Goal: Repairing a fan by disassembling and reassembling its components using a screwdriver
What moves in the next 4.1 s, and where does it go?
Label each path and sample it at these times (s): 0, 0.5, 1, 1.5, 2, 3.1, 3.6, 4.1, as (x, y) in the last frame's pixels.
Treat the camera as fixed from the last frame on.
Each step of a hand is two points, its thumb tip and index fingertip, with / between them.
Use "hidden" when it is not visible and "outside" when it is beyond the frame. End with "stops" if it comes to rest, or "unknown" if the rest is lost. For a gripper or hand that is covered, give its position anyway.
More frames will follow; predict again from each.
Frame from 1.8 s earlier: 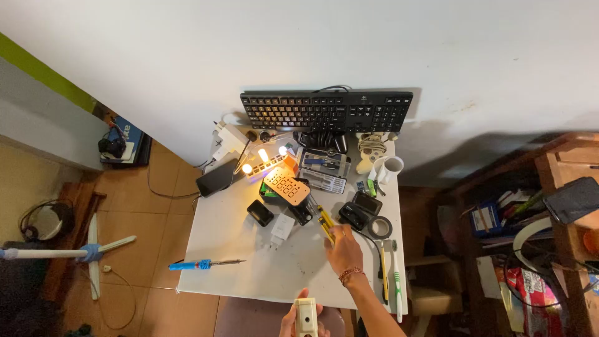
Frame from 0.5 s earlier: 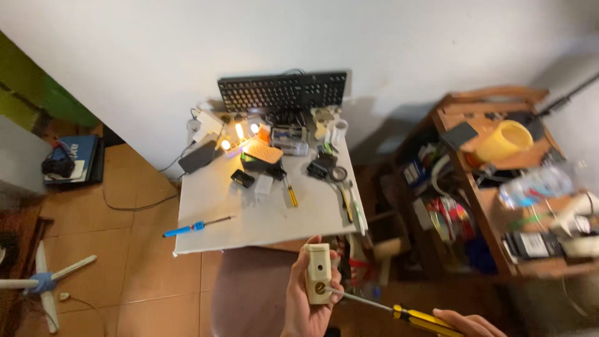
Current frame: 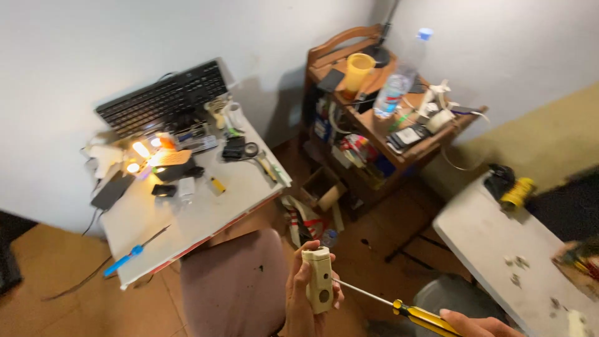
cream plastic fan joint housing: (318, 280) outside outside outside outside outside outside outside
yellow and black screwdriver: (408, 314) outside outside outside outside outside outside outside
left hand: (306, 263)/(318, 246) outside outside outside outside outside outside outside

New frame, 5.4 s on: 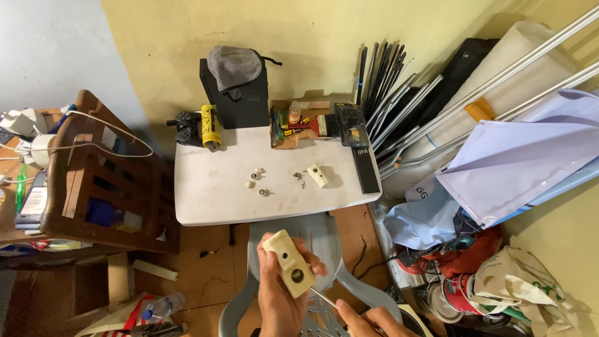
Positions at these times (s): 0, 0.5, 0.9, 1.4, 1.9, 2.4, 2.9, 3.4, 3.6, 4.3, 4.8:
cream plastic fan joint housing: (289, 263) (286, 260) (278, 260) (273, 258) (264, 244) (305, 256) (335, 284) (333, 296) (330, 292) (326, 291) (330, 312)
yellow and black screwdriver: (339, 309) (336, 312) (333, 314) (330, 316) (349, 303) (349, 280) (357, 308) (351, 332) (380, 326) outside outside
small cream and metal insert: hidden hidden hidden hidden hidden hidden hidden hidden (344, 308) (357, 320) (368, 329)
left hand: (269, 251)/(278, 242) (264, 245)/(277, 238) (254, 245)/(277, 237) (254, 247)/(266, 242) (247, 235)/(254, 225) (300, 240)/(302, 231) (339, 266)/(342, 260) (334, 279)/(338, 274) (329, 272)/(335, 265) (343, 292)/(331, 259) (345, 330)/(343, 276)

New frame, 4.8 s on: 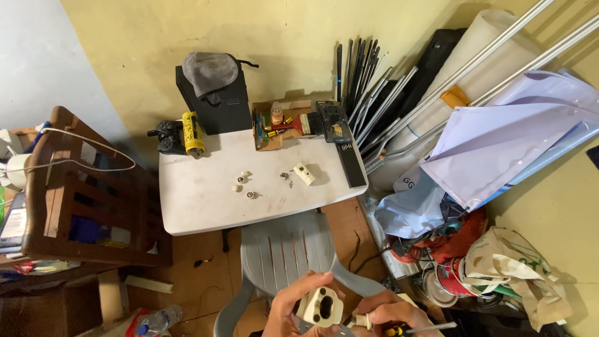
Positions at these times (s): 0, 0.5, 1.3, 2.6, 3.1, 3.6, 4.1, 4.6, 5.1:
cream plastic fan joint housing: (321, 307) (327, 322) (315, 322) (308, 295) (311, 299) (310, 303) (311, 304) (311, 306) (318, 314)
yellow and black screwdriver: (401, 331) (407, 325) (401, 320) (396, 331) (395, 332) (397, 314) (395, 311) (405, 319) outside
small cream and metal insert: (361, 321) (366, 313) (358, 313) (350, 319) (350, 323) (361, 317) (363, 317) (360, 315) (335, 317)
left hand: (337, 323)/(332, 271) outside/(347, 300) outside/(333, 306) (285, 275)/(321, 258) (288, 280)/(323, 264) (287, 283)/(324, 265) (288, 284)/(322, 265) (289, 284)/(326, 265) (317, 313)/(327, 272)
right hand: outside/(372, 318) (367, 319)/(367, 299) (358, 317)/(361, 300) (358, 333)/(351, 307) outside/(354, 311) (364, 321)/(367, 307) (369, 321)/(366, 308) (363, 318)/(366, 300) (339, 321)/(337, 310)

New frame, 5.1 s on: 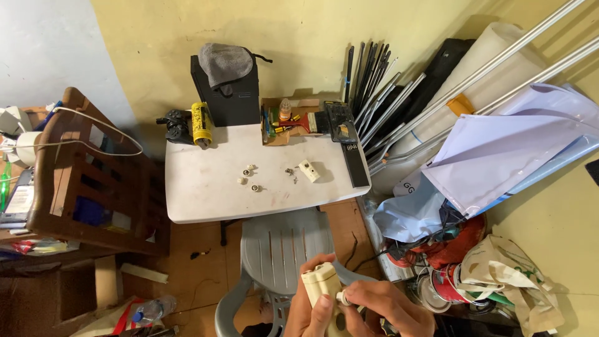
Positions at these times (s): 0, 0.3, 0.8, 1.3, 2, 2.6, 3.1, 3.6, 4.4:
cream plastic fan joint housing: (326, 296) (323, 298) (319, 298) (308, 286) (304, 280) (315, 279) (324, 289) (325, 294) (312, 308)
yellow and black screwdriver: (389, 326) (388, 318) (407, 330) (405, 330) (396, 325) (401, 315) (392, 308) (390, 321) (394, 333)
small cream and metal insert: (343, 298) (343, 295) (359, 318) (354, 317) (344, 312) (351, 293) (343, 296) (336, 311) hidden
left hand: (326, 293)/(335, 258) (324, 289)/(327, 260) (292, 276)/(330, 257) (285, 268)/(321, 260) (277, 266)/(315, 263) (287, 264)/(321, 258) (316, 277)/(318, 257) (306, 282)/(322, 260) (287, 302)/(317, 267)
right hand: (347, 302)/(347, 291) (342, 299)/(348, 286) (362, 324)/(362, 305) (354, 331)/(363, 313) (346, 324)/(353, 309) (354, 299)/(358, 291) (347, 296)/(345, 291) (355, 313)/(348, 305) (360, 329)/(353, 319)

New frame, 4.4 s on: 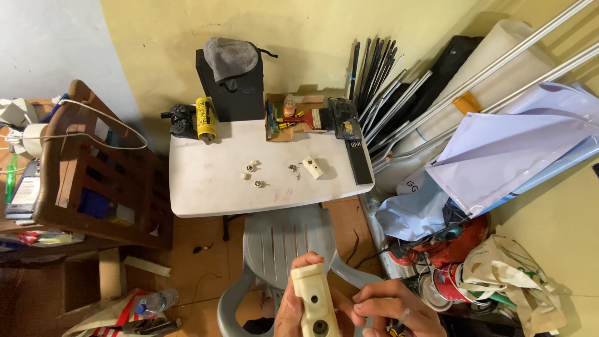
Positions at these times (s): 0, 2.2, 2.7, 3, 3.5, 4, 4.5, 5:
cream plastic fan joint housing: (315, 301) (286, 276) (277, 282) (266, 275) (275, 268) (293, 270) (300, 269) (299, 263)
yellow and black screwdriver: (397, 328) hidden hidden hidden (322, 317) (335, 321) (361, 308) (379, 303)
left hand: (291, 295)/(321, 260) (265, 273)/(280, 237) (257, 278)/(272, 243) (247, 271)/(261, 237) (251, 251)/(277, 234) (271, 245)/(301, 254) (279, 239)/(295, 257) (274, 241)/(290, 255)

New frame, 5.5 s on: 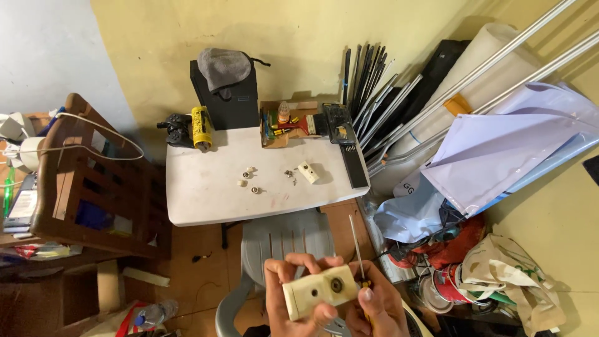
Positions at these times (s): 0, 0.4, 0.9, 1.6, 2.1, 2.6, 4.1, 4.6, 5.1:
cream plastic fan joint housing: (320, 291) (320, 299) (317, 283) (340, 295) outside outside outside outside outside
yellow and black screwdriver: (364, 282) (364, 285) (362, 280) (366, 295) outside outside outside outside outside
left hand: (330, 304)/(293, 283) (337, 317)/(299, 290) (327, 291)/(312, 275) (344, 303)/(340, 297) outside outside outside outside outside
right hand: (364, 286)/(344, 279) (346, 288)/(341, 278) (340, 283)/(338, 269) (357, 299)/(363, 281) outside outside outside outside outside

